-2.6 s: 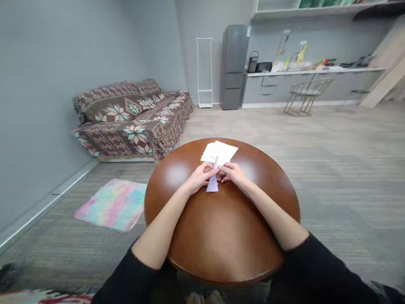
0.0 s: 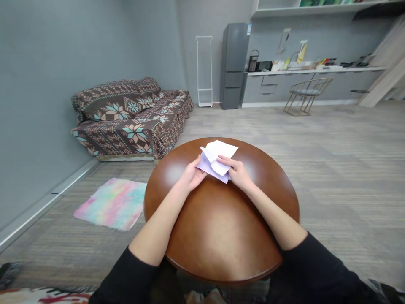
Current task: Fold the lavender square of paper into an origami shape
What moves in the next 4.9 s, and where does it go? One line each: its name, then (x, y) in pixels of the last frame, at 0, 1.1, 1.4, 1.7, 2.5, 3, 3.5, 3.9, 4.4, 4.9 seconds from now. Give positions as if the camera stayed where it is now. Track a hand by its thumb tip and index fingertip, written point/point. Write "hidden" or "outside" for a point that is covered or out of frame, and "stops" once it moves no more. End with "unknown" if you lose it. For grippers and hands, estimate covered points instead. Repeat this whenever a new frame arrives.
lavender square of paper: (215, 166) (214, 177) (216, 178) (217, 179) (218, 178) (216, 176) (219, 174) (218, 176) (220, 178) (221, 179)
left hand: (201, 153)/(208, 152) (213, 165)/(212, 166) (213, 165)/(212, 167) (214, 166)/(213, 167) (214, 164)/(214, 167) (212, 162)/(212, 164) (216, 169)/(213, 171) (213, 172)/(208, 163) (216, 186)/(216, 174) (218, 188)/(218, 172)
right hand: (228, 169)/(217, 160) (216, 170)/(216, 171) (216, 173)/(216, 172) (217, 169)/(216, 171) (217, 169)/(225, 174) (216, 170)/(217, 171) (218, 172)/(220, 171) (219, 176)/(221, 169) (220, 177)/(224, 167) (222, 181)/(225, 168)

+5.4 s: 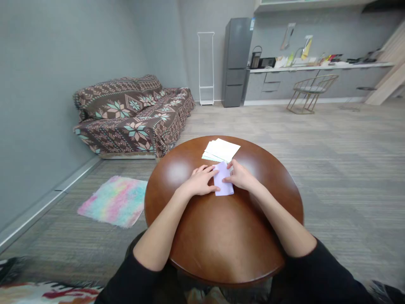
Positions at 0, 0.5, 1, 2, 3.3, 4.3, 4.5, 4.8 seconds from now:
right hand: (224, 181)/(227, 170) (220, 191)/(217, 169) (219, 190)/(220, 168) (229, 169)/(233, 166) (228, 176)/(231, 172) (228, 176)/(232, 172) (228, 175)/(231, 173) (226, 174)/(224, 164)

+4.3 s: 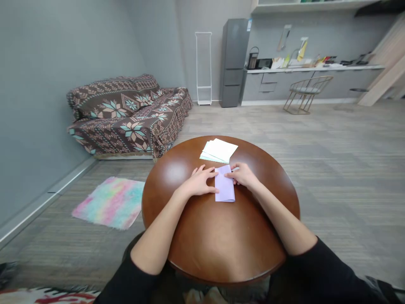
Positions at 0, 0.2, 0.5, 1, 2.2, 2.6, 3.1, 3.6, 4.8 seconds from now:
lavender square of paper: (224, 183) (225, 183) (222, 182) (219, 181) (220, 181) (219, 177) (221, 181) (224, 184) (228, 196)
left hand: (220, 193)/(219, 172) (220, 193)/(219, 172) (219, 189)/(217, 172) (218, 189)/(216, 167) (219, 188)/(215, 168) (235, 183)/(231, 170) (237, 173)/(230, 170) (230, 174)/(229, 171) (236, 199)/(232, 183)
right hand: (227, 176)/(230, 172) (227, 175)/(230, 172) (225, 174)/(222, 164) (215, 184)/(213, 169) unknown

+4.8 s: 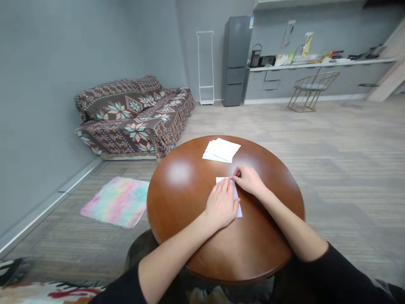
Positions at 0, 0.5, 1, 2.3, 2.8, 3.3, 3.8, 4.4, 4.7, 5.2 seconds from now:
lavender square of paper: (231, 196) (231, 197) (232, 197) (222, 188) (224, 189) (226, 191) (231, 215) (222, 180) (228, 185) (228, 185)
left hand: (239, 199)/(234, 183) (224, 194)/(228, 192) (226, 196)/(228, 191) (219, 173)/(220, 178) (220, 174)/(221, 178) (220, 175)/(222, 179) (227, 185)/(225, 187) (205, 166)/(205, 174) (220, 174)/(220, 176) (224, 177)/(226, 179)
right hand: (232, 176)/(236, 179) (233, 178)/(233, 177) (231, 175)/(234, 175) (227, 173)/(231, 173) (228, 170)/(230, 177) (229, 170)/(234, 178) (221, 190)/(233, 195) (233, 175)/(233, 176) (234, 172)/(235, 166) (231, 170)/(235, 174)

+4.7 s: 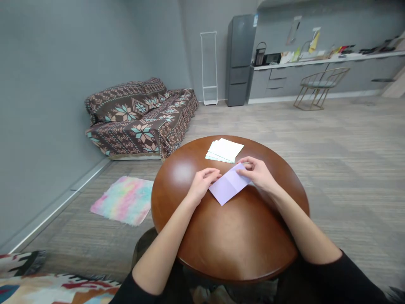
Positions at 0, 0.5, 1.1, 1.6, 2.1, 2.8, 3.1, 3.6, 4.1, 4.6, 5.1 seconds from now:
left hand: (222, 173)/(222, 176) (226, 177)/(228, 178) (222, 172)/(227, 176) (223, 173)/(225, 176) (223, 174)/(225, 176) (230, 193)/(232, 183) (230, 193)/(232, 183) (230, 195)/(231, 184) (229, 194)/(227, 179) (231, 195)/(227, 179) (234, 202)/(230, 180)
right hand: (236, 172)/(238, 166) (233, 170)/(237, 173) (232, 173)/(239, 177) (231, 172)/(237, 177) (231, 173)/(237, 178) (232, 178)/(236, 181) (236, 178)/(237, 176) (238, 187)/(239, 186) (237, 191)/(239, 189) (236, 196)/(238, 195) (233, 182)/(237, 182)

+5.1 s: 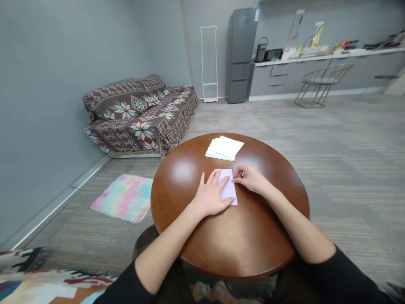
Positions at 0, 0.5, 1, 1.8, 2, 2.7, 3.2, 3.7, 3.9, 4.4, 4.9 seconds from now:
lavender square of paper: (227, 187) (228, 190) (231, 196) (232, 197) (232, 197) (232, 197) (231, 194) (227, 190) (225, 188) stops
left hand: (234, 199)/(230, 178) (235, 204)/(231, 181) (241, 212)/(237, 182) (242, 213)/(237, 180) unknown
right hand: (233, 180)/(237, 180) (238, 175)/(240, 176) (238, 178)/(241, 178) (238, 178)/(241, 177) (239, 177)/(241, 177) (238, 176)/(240, 176) (236, 176)/(234, 177) (223, 182)/(216, 179) (224, 183)/(217, 177) (224, 181)/(219, 179) (225, 181)/(219, 180)

